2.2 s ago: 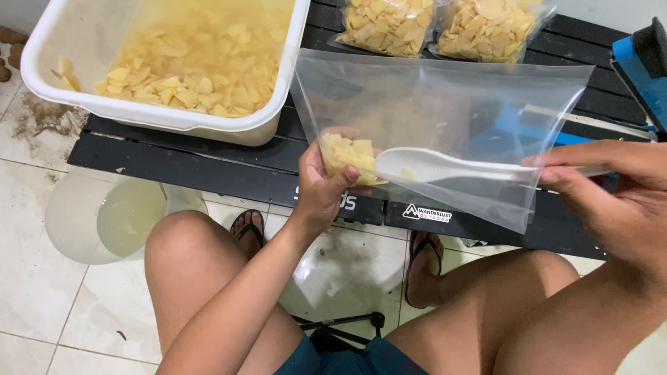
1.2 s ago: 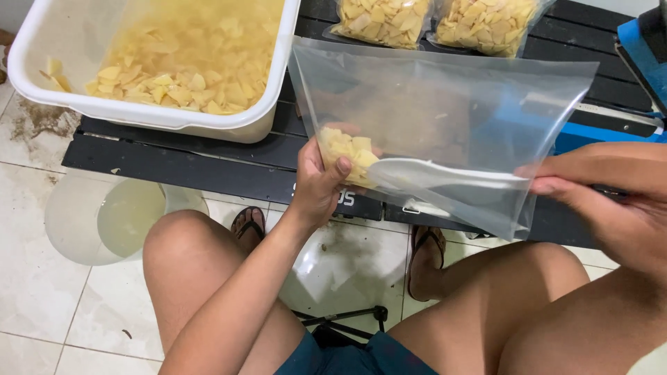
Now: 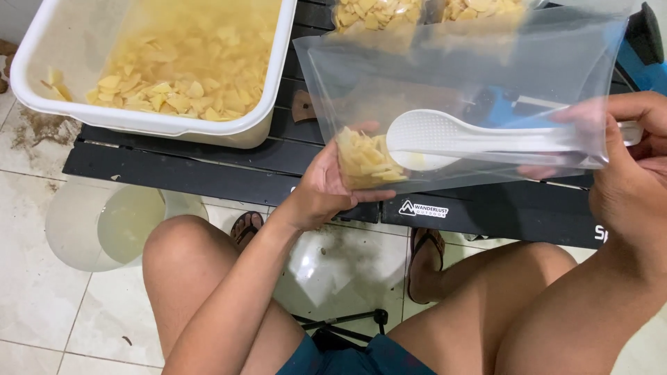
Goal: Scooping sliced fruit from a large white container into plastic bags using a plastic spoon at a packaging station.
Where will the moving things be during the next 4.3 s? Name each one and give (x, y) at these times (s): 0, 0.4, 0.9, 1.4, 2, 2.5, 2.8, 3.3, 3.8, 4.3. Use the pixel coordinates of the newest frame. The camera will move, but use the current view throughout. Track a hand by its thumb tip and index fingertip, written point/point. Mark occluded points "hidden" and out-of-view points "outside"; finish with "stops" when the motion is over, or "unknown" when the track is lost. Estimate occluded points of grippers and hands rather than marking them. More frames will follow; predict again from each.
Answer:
clear plastic bag with a few yellow slices: (453, 104) (461, 105) (461, 113) (372, 100) (386, 102) (391, 105) (333, 112) outside outside outside
white plastic spoon: (482, 140) (485, 151) (486, 156) (472, 151) (456, 143) (471, 133) (591, 102) (391, 59) outside outside
left hand: (357, 208)/(372, 126) (357, 203)/(371, 126) (358, 205)/(370, 126) (321, 179)/(305, 121) (325, 173)/(317, 126) (334, 174)/(319, 127) (284, 186)/(261, 134) outside outside outside
right hand: (601, 116)/(581, 114) (594, 123)/(585, 127) (604, 132)/(584, 131) unknown

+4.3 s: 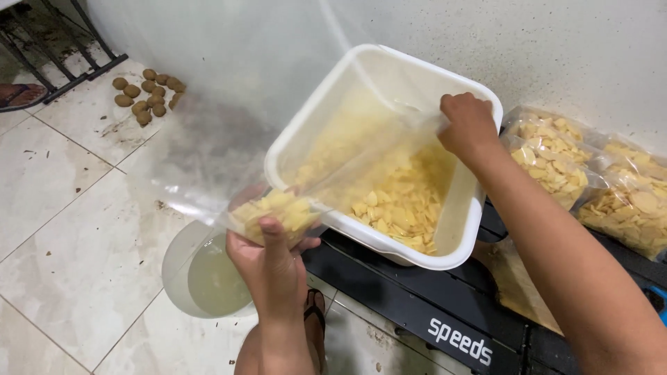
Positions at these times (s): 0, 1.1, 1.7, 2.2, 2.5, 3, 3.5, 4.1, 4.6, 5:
clear plastic bag with a few yellow slices: (266, 120) (267, 118) (258, 119) (255, 126) (257, 128) (263, 130) (257, 132) (237, 131) (235, 131) (241, 137)
white plastic spoon: (425, 120) (380, 156) (363, 168) (391, 169) (422, 150) (444, 117) (409, 149) (358, 167) (363, 163) (406, 178)
left hand: (265, 223)/(261, 188) (257, 222)/(268, 197) (249, 225)/(262, 194) (245, 224)/(258, 190) (246, 224)/(264, 191) (250, 228)/(270, 195) (248, 229)/(275, 195) (231, 233)/(260, 199) (229, 234)/(261, 201) (232, 234)/(263, 204)
right hand: (455, 130)/(452, 122) (401, 157)/(402, 159) (383, 165)/(382, 166) (418, 163)/(415, 166) (452, 132)/(453, 140) (478, 108)/(474, 111) (439, 144)/(431, 148) (377, 163)/(384, 171) (387, 158)/(386, 165) (436, 169)/(430, 169)

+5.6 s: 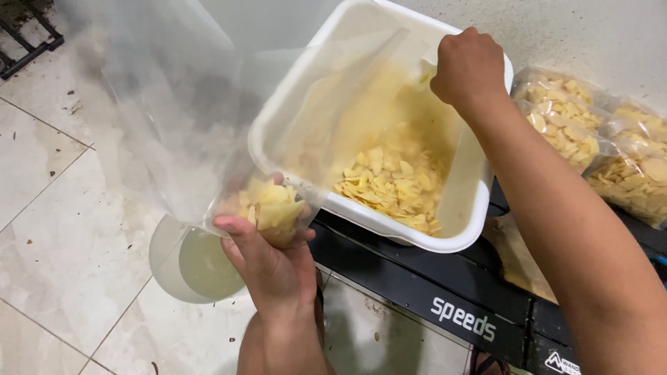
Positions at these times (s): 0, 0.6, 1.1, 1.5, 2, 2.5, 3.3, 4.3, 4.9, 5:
clear plastic bag with a few yellow slices: (224, 115) (233, 114) (230, 116) (229, 120) (249, 116) (250, 118) (236, 116) (242, 116) stops
white plastic spoon: (427, 73) (386, 75) (360, 123) (353, 145) (369, 144) (396, 136) (427, 152) (415, 193) (414, 191) (415, 187)
left hand: (219, 226)/(251, 181) (211, 225)/(248, 179) (211, 229)/(243, 180) (216, 231)/(247, 181) (220, 222)/(248, 174) (224, 222)/(254, 173) (227, 217)/(256, 179) (232, 216)/(258, 176) (235, 214)/(266, 176) (236, 217)/(264, 176)
right hand: (456, 76)/(457, 68) (409, 77)/(405, 85) (390, 112)/(384, 118) (375, 136)/(371, 141) (391, 139)/(387, 134) (425, 125)/(419, 123) (460, 129)/(452, 133) (455, 183)/(446, 189) (452, 193)/(446, 190) (451, 183)/(446, 184)

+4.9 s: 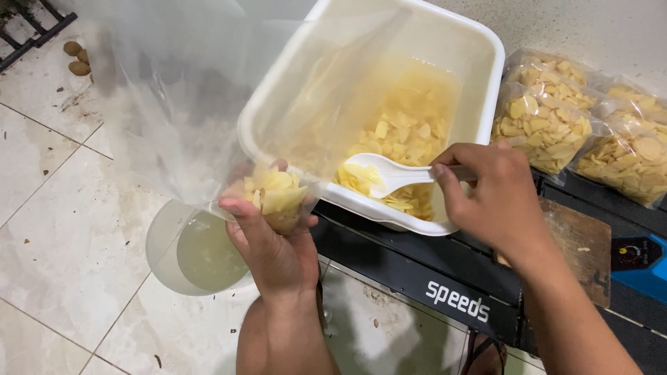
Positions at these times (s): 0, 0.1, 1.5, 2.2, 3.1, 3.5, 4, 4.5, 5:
clear plastic bag with a few yellow slices: (229, 104) (231, 104) (198, 106) (178, 107) (176, 111) (177, 109) (261, 92) (427, 178) (576, 247)
white plastic spoon: (406, 175) (407, 172) (335, 142) (335, 139) (320, 148) (366, 126) (539, 188) (651, 252) outside
left hand: (224, 205)/(255, 167) (224, 207)/(253, 166) (202, 209)/(238, 168) (192, 211)/(223, 171) (197, 206)/(224, 167) (198, 210)/(231, 166) (253, 208)/(277, 177) (386, 254)/(383, 213) (524, 282)/(492, 246)
right hand: (445, 175)/(438, 172) (443, 166)/(439, 166) (355, 138)/(356, 140) (362, 132)/(359, 142) (344, 143)/(343, 151) (402, 119)/(395, 130) (592, 201)/(575, 192) outside outside

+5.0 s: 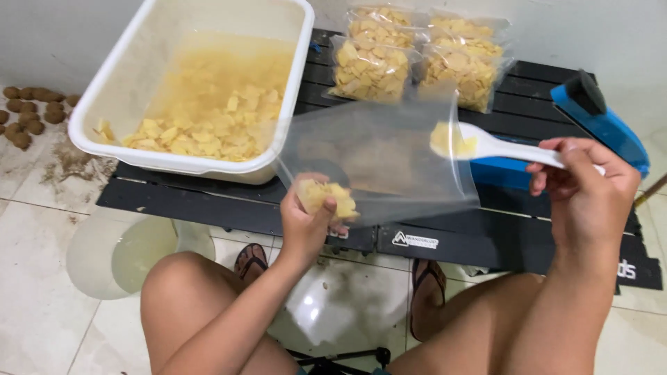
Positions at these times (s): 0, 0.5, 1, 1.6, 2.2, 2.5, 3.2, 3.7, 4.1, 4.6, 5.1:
clear plastic bag with a few yellow slices: (375, 161) (384, 150) (400, 158) (395, 161) (395, 159) (381, 158) (130, 117) (97, 105) (107, 105) (115, 103) (124, 97)
white plastic spoon: (502, 149) (585, 153) (457, 171) (419, 177) (417, 172) (428, 172) (422, 139) (277, 132) (246, 149) (245, 151) (265, 134)
left hand: (333, 198)/(324, 181) (338, 186)/(338, 167) (332, 193)/(350, 170) (335, 187)/(347, 174) (337, 186)/(343, 171) (322, 186)/(325, 171) (81, 183)/(135, 143) (44, 157)/(109, 138) (53, 158)/(114, 137) (58, 159)/(113, 132) (67, 161)/(124, 135)
right hand: (568, 147)/(551, 146) outside/(661, 157) (532, 148)/(518, 158) (472, 159)/(467, 167) (467, 158)/(462, 160) (485, 154)/(475, 160) (473, 129)/(461, 132) (309, 113)/(308, 120) (275, 132)/(271, 138) (272, 137)/(267, 146) (305, 119)/(297, 127)

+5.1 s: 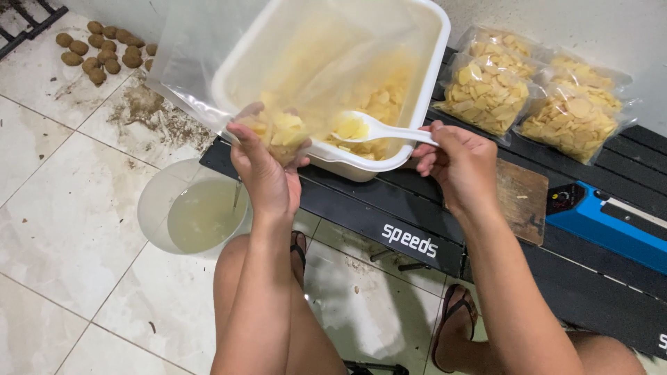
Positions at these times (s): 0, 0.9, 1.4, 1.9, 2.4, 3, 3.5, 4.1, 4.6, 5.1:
clear plastic bag with a few yellow slices: (281, 68) (497, 198) (505, 198) (514, 201) (521, 208) (518, 210) (524, 206) (518, 196) (518, 194) (529, 203)
white plastic spoon: (388, 131) outside (626, 235) (537, 226) (522, 233) (521, 233) (530, 233) (537, 230) (554, 235) (549, 237)
left hand: (225, 123)/(260, 105) (423, 220)/(412, 188) (443, 222)/(441, 204) (434, 204)/(446, 196) (444, 207)/(452, 203) (447, 207)/(453, 202) (445, 219)/(451, 198) (442, 213)/(444, 203) (445, 207)/(452, 201) (454, 214)/(454, 205)
right hand: (439, 126)/(424, 131) outside outside (606, 226)/(593, 227) (586, 238)/(574, 233) (577, 238)/(566, 236) (597, 244)/(592, 234) (619, 252)/(614, 237) (631, 249)/(627, 240) (623, 256)/(618, 250)

